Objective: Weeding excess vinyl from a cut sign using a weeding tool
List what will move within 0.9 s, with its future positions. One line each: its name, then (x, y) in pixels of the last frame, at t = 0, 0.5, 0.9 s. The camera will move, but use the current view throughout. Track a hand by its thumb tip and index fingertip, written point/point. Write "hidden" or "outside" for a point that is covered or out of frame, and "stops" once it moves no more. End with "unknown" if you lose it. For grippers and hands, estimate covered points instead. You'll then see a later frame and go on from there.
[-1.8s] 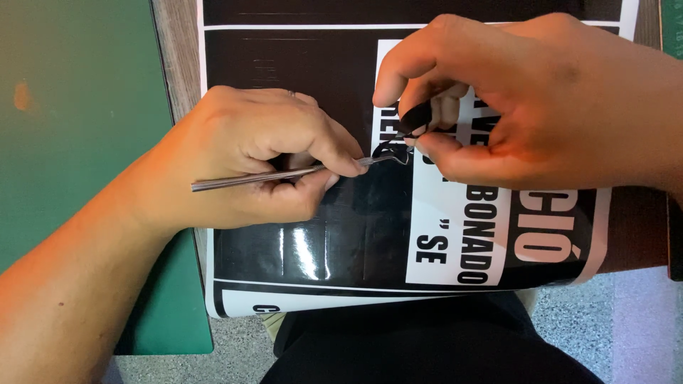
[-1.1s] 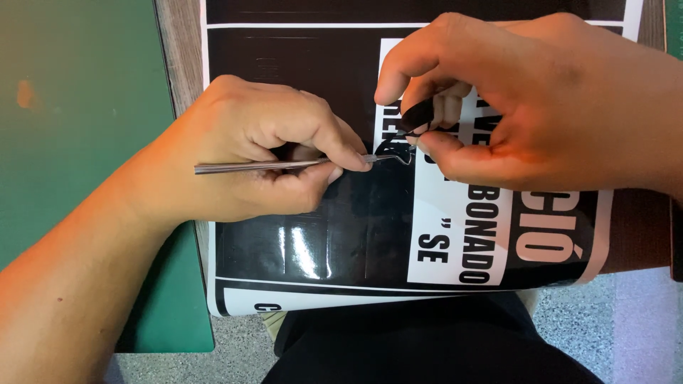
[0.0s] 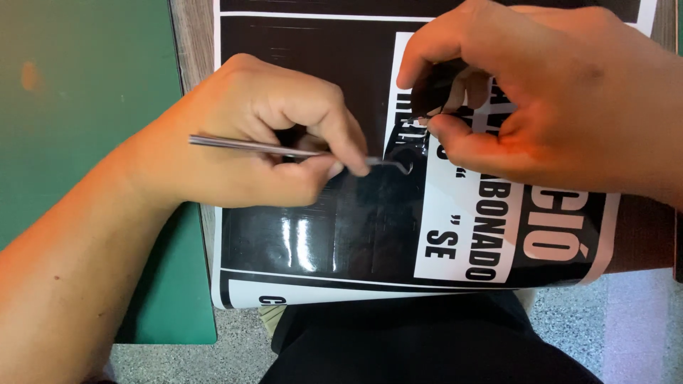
metal weeding hook tool: (301, 153) (307, 153) (269, 173)
left hand: (327, 159)/(358, 168) (329, 156)/(352, 158) (298, 174)/(314, 185)
right hand: (445, 114)/(414, 72) (441, 120)/(414, 70) (457, 121)/(412, 78)

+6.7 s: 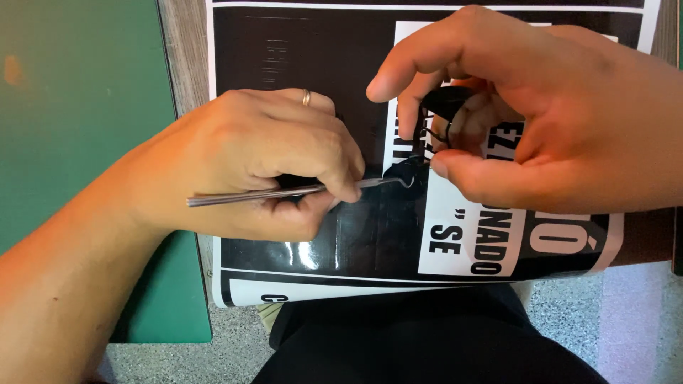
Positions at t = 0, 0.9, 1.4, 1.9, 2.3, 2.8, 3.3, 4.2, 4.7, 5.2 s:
metal weeding hook tool: (300, 191) (310, 174) (307, 178) (272, 220) (279, 208) (282, 208) (284, 207) (283, 186) stops
strip of excess black vinyl: hidden hidden hidden (418, 154) (401, 167) (403, 171) (403, 172) (406, 175) stops
left hand: (333, 184)/(342, 198) (347, 180)/(360, 181) (339, 184)/(353, 184) (319, 215)/(324, 229) (298, 184)/(323, 205) (303, 179)/(320, 205) (304, 180)/(321, 206) (310, 167)/(339, 182) (313, 169)/(341, 185) (315, 173)/(339, 187)

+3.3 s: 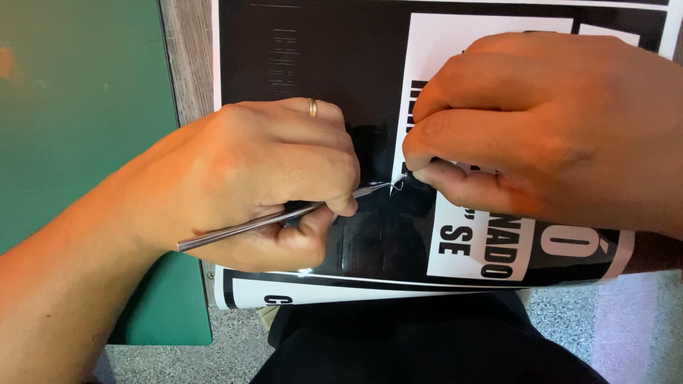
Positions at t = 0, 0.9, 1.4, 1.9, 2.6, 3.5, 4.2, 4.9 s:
metal weeding hook tool: (290, 213) (288, 191) (289, 193) (290, 190) (290, 217) (289, 222) (308, 196) (315, 201)
strip of excess black vinyl: (411, 177) (413, 180) (419, 182) (417, 180) (417, 173) (418, 190) (436, 186) (436, 190)
left hand: (311, 185)/(329, 213) (316, 171)/(347, 188) (319, 173)/(349, 190) (322, 178)/(347, 192) (325, 190)/(326, 217) (311, 194)/(313, 221) (354, 181)/(368, 192) (355, 180)/(373, 198)
right hand: (417, 146)/(430, 157) (443, 135)/(460, 167) (448, 188)/(451, 195) (449, 173)/(441, 174) (425, 158)/(419, 156) (429, 170)/(441, 175) (465, 182)/(470, 199) (472, 187)/(471, 197)

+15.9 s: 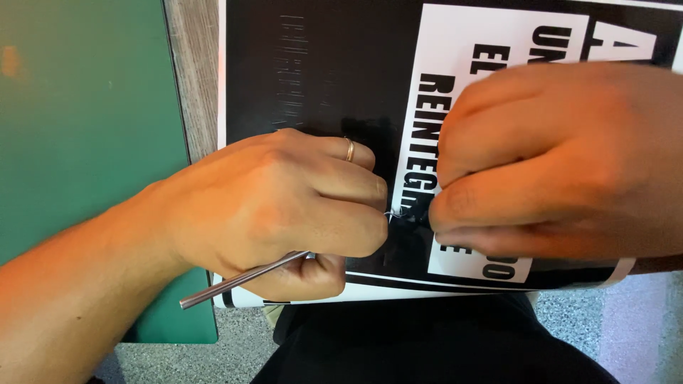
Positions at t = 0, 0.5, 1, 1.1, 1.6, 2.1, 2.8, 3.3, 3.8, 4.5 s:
metal weeding hook tool: (290, 257) (289, 260) (293, 259) (291, 258) (291, 256) (288, 215) (291, 215) (323, 247) (300, 181) (306, 149)
strip of excess black vinyl: hidden hidden (425, 207) (426, 211) (439, 207) (447, 213) (455, 231) (453, 232) (453, 239) (462, 238)
left hand: (335, 219)/(309, 239) (335, 231)/(311, 244) (337, 229)/(315, 243) (336, 228)/(314, 240) (334, 225)/(312, 240) (338, 207)/(355, 229) (334, 204)/(353, 225) (358, 183)/(353, 217) (370, 160)/(397, 147) (376, 149)/(380, 147)

